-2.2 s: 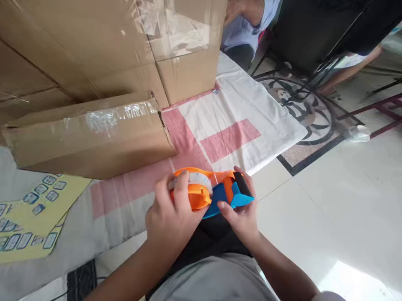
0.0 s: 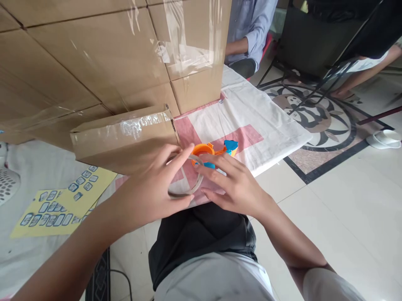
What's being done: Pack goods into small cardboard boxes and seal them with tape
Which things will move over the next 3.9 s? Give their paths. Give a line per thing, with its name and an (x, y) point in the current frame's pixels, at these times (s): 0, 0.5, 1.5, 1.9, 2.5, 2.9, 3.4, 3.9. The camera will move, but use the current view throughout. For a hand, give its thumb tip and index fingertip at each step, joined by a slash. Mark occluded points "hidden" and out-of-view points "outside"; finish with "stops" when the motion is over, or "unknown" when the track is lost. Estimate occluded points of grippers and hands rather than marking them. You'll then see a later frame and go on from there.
roll of clear tape: (185, 176) (202, 150) (201, 150) (202, 155) (209, 150) (206, 146) (208, 156) (205, 155)
left hand: (190, 192)/(193, 147) (210, 162)/(203, 129) (191, 148)/(189, 142) (195, 157)/(192, 151) (205, 154)/(197, 138) (195, 160)/(197, 151) (193, 163)/(202, 160) (190, 164)/(196, 160)
right hand: (206, 188)/(196, 171) (219, 152)/(210, 152) (218, 153)/(212, 146) (220, 155)/(210, 151) (218, 142)/(216, 144) (222, 136)/(210, 133) (224, 145)/(216, 130) (220, 141)/(221, 143)

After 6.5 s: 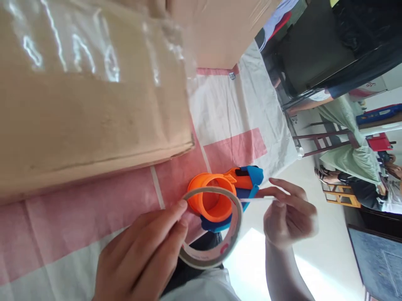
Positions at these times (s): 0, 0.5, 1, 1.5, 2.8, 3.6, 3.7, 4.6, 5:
orange and blue tape dispenser: (226, 196) (226, 196) (226, 196) (226, 196) (226, 196) (229, 184) (231, 190) (232, 177) (234, 172)
roll of clear tape: (209, 227) (178, 206) hidden hidden (188, 175) (200, 183) (210, 195) (211, 177) (210, 166)
left hand: (168, 232)/(187, 224) (193, 212)/(177, 219) unknown
right hand: (276, 199)/(278, 199) (236, 250)/(245, 260) (220, 279)/(216, 282) (267, 206)/(262, 205) (306, 142)/(296, 142) (265, 196)/(268, 205) (269, 198)/(274, 207) (259, 196)/(256, 202) (262, 194)/(261, 198)

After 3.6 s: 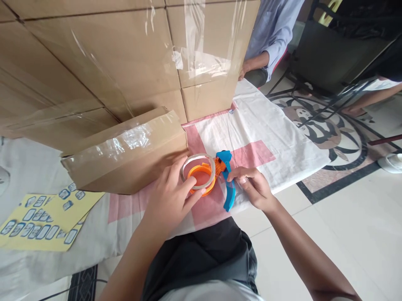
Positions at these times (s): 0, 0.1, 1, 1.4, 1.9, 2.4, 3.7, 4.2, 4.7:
orange and blue tape dispenser: (217, 174) (217, 176) (220, 171) (223, 168) (223, 167) (219, 171) (219, 171) (211, 169) (212, 173)
roll of clear tape: (199, 172) (203, 178) (206, 170) (207, 166) (209, 162) (206, 176) (208, 176) (197, 175) (199, 181)
left hand: (201, 188)/(194, 188) (204, 196)/(199, 192) (203, 185)/(205, 156) (210, 178)/(205, 151) (216, 175)/(210, 146) (206, 187)/(204, 159) (214, 181)/(211, 155) (207, 178)/(186, 152) (206, 186)/(192, 160)
right hand: (241, 180)/(237, 181) (243, 180)/(239, 181) (238, 181)/(236, 184) (240, 179)/(237, 181) (239, 180)/(236, 181) (240, 178)/(236, 179) (250, 168)/(237, 162) (246, 148)/(242, 151) (255, 158)/(252, 162)

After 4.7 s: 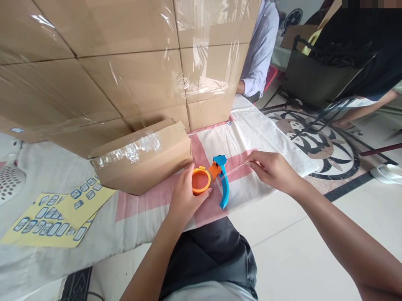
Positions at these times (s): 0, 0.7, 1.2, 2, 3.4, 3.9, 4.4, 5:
orange and blue tape dispenser: (212, 176) (209, 175) (206, 178) (200, 177) (211, 179) (207, 176) stops
roll of clear tape: (200, 183) (199, 181) (198, 182) (192, 181) (201, 186) (199, 185) stops
left hand: (207, 187)/(195, 164) (207, 185)/(194, 164) (206, 187)/(193, 164) (200, 185)/(186, 164) (207, 192)/(188, 171) (204, 195)/(196, 168) (202, 196)/(195, 169) (207, 191)/(189, 169)
right hand: (249, 162)/(247, 165) (261, 172)/(253, 151) (213, 180)/(218, 185) (211, 170)/(211, 177) (226, 199)/(227, 166) (220, 204)/(222, 176) (227, 202)/(231, 193) (233, 183)/(225, 173)

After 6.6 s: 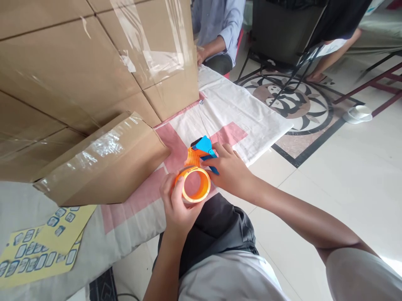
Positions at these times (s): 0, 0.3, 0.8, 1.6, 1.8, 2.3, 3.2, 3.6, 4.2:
orange and blue tape dispenser: (199, 167) (205, 171) (221, 185) (222, 183) (222, 183) (218, 179) (213, 178) (204, 181) (190, 185)
roll of clear tape: (193, 185) (201, 190) (213, 191) (213, 193) (213, 194) (208, 190) (201, 189) (192, 189) (177, 189)
left hand: (203, 188)/(184, 176) (209, 192)/(194, 182) (215, 196)/(207, 177) (213, 198)/(208, 178) (212, 199)/(208, 177) (211, 195)/(202, 174) (206, 197)/(197, 173) unknown
right hand: (204, 169)/(200, 166) (211, 168)/(209, 171) (233, 166)/(233, 170) (226, 146)/(218, 147) (213, 159)/(206, 160) (205, 148)/(205, 155) (231, 146)/(228, 152) (226, 158)/(219, 158) (225, 163)/(220, 165)

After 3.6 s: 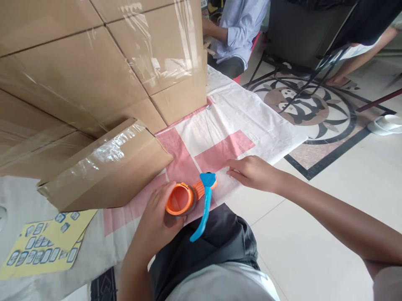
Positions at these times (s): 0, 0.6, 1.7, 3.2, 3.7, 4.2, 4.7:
orange and blue tape dispenser: (204, 193) (190, 196) (128, 218) (134, 176) (150, 183) (208, 214) hidden
roll of clear tape: (191, 201) (176, 199) hidden hidden hidden (220, 197) hidden
small taped cardboard box: (108, 167) (108, 167) (108, 167) (108, 167) (125, 155) (120, 164) (120, 169)
right hand: (230, 171)/(222, 169) (228, 176)/(223, 177) (114, 135)/(112, 146) (139, 197)/(131, 157) (153, 194)/(143, 182) (135, 201)/(140, 183) unknown

